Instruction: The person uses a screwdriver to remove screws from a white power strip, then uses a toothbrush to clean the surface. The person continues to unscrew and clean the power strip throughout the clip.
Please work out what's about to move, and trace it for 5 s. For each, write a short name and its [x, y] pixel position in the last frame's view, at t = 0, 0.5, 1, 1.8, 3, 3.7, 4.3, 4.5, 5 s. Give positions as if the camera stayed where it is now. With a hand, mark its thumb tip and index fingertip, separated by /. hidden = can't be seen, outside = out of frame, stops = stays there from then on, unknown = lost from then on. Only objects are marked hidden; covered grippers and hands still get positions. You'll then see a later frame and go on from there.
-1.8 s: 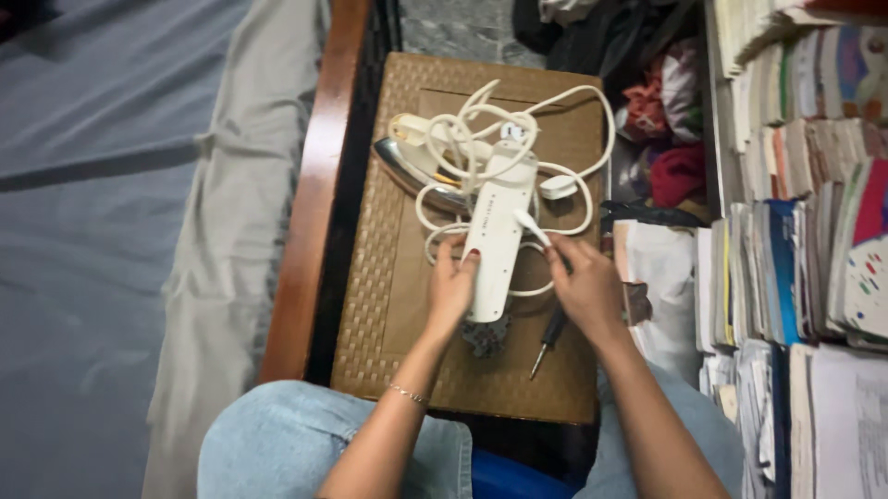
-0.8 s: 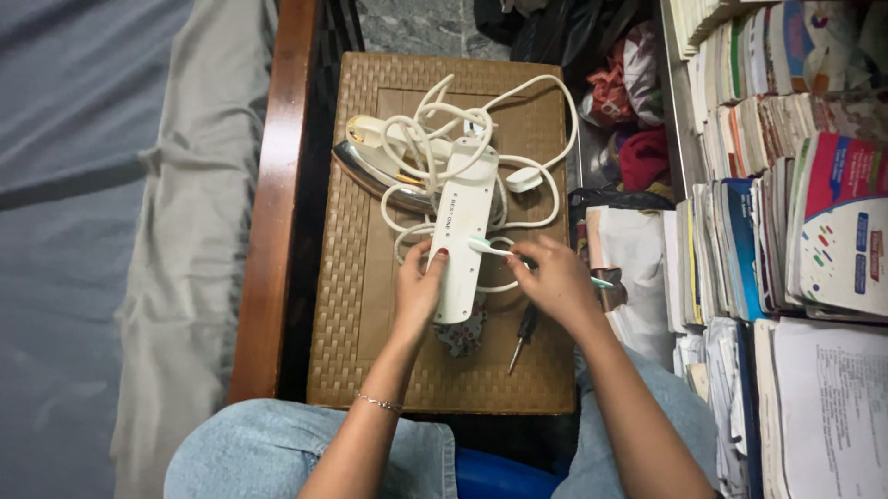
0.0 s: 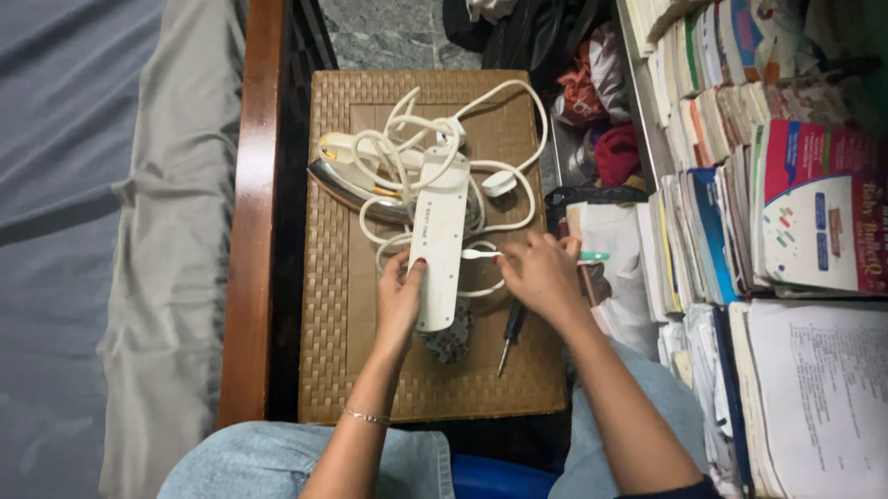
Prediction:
right hand: [500, 256]/[507, 249] [491, 249]/[499, 246] [484, 245]/[504, 245] [484, 243]/[502, 244] [487, 240]/[506, 246] [486, 242]/[508, 247] [488, 246]/[504, 245] [493, 244]/[512, 246] [482, 247]/[499, 241]

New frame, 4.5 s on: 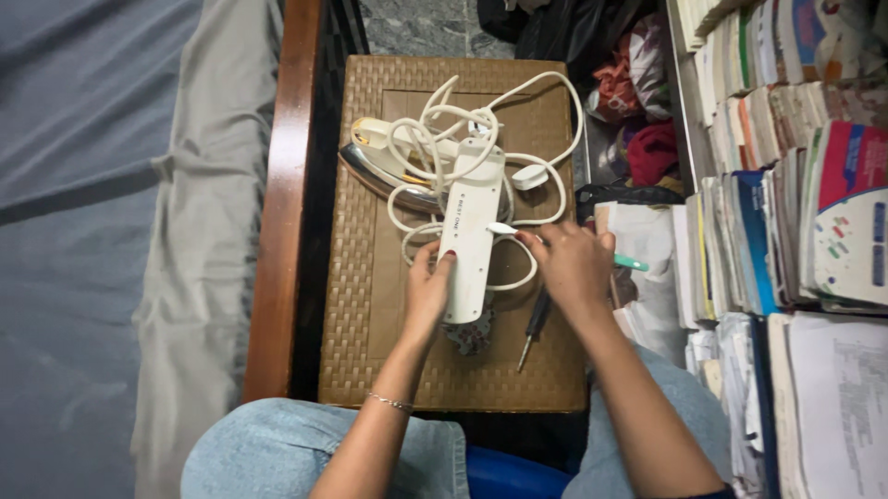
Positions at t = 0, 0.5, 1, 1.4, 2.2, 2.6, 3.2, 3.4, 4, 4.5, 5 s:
white and green toothbrush: [566, 247] [548, 247] stops

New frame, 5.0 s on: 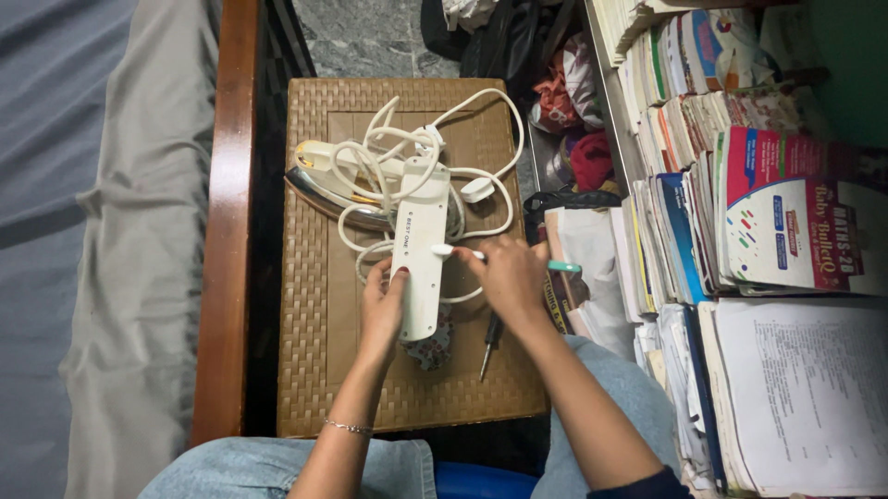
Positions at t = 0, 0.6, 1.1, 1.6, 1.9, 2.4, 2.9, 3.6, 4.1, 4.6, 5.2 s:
white and green toothbrush: [506, 259] [468, 279] [471, 279] [459, 290] [461, 294] [451, 293] [431, 293] [436, 301] [414, 302] [433, 315] [484, 296]
left hand: [403, 271]/[399, 258] [401, 272]/[394, 247] [395, 280]/[393, 250] [392, 271]/[395, 251] [388, 269]/[396, 251] [387, 270]/[395, 252] [386, 269]/[395, 251] [387, 271]/[395, 253] [386, 269]/[394, 249] [385, 269]/[394, 250] [405, 276]/[389, 249]
right hand: [458, 251]/[480, 252] [439, 284]/[433, 265] [446, 278]/[435, 257] [451, 296]/[432, 259] [452, 292]/[438, 260] [440, 293]/[435, 265] [442, 295]/[420, 255] [451, 298]/[417, 257] [445, 294]/[412, 261] [456, 324]/[413, 297] [485, 284]/[487, 267]

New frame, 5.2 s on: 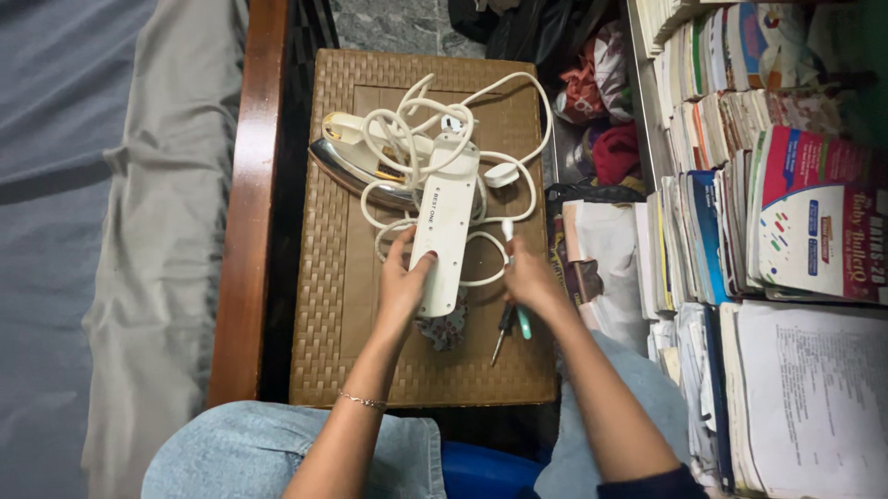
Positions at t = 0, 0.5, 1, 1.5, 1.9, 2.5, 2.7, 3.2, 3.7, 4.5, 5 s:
white and green toothbrush: [516, 280] [487, 290] stops
black-handled screwdriver: [505, 324] [505, 324] [510, 309] [482, 224] [475, 212] [459, 210] [455, 210] [468, 206] [625, 182] [579, 203] [566, 210]
left hand: [431, 258]/[416, 230] [436, 256]/[420, 228] [433, 256]/[418, 227] [435, 253]/[426, 217] [436, 255]/[437, 224] [439, 253]/[429, 221] [439, 255]/[430, 223] [439, 256]/[433, 227] stops
right hand: [508, 271]/[510, 255] [527, 272]/[531, 263] [515, 283]/[523, 274] [541, 198]/[536, 217] [493, 216]/[506, 208] [487, 210]/[515, 192] [489, 211]/[516, 196] [485, 220]/[509, 196] [498, 233]/[513, 220] [488, 253]/[490, 229] [483, 254]/[482, 229]

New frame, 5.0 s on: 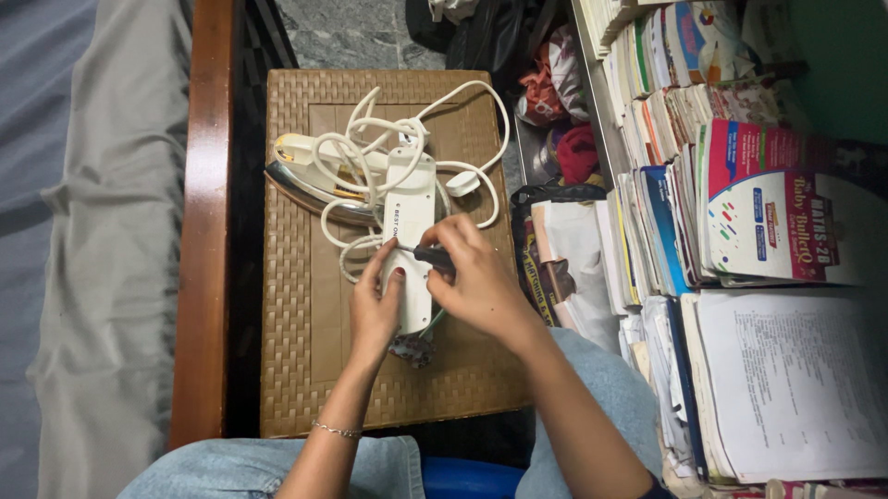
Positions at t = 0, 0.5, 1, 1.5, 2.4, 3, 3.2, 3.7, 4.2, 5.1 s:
black-handled screwdriver: [430, 255] [431, 255] [423, 254] [421, 256] [436, 244] [442, 255] [446, 259] [438, 267] stops
right hand: [432, 269]/[429, 243] [431, 269]/[437, 240] [423, 276]/[425, 253] [426, 280]/[426, 258] [446, 227]/[457, 225] [455, 242]/[465, 231] [459, 260]/[468, 237] [438, 281]/[453, 252] [439, 283]/[469, 270] [411, 273]/[418, 267]

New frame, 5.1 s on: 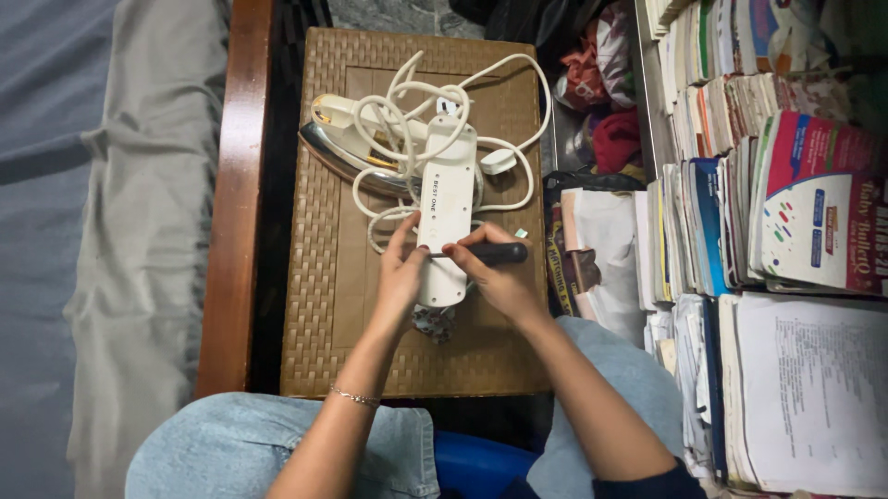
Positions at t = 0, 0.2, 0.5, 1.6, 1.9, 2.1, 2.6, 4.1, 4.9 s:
left hand: [427, 247]/[418, 211] [428, 247]/[419, 212] [429, 246]/[420, 210] [446, 270]/[449, 258] [455, 267]/[455, 259] [451, 270]/[453, 255] stops
right hand: [449, 250]/[455, 246] [468, 271]/[469, 256] [473, 281]/[467, 262] [458, 271]/[475, 215] [477, 266]/[472, 237] [462, 262]/[483, 252] [466, 267]/[471, 224] [473, 258]/[494, 223] [472, 255]/[496, 248]

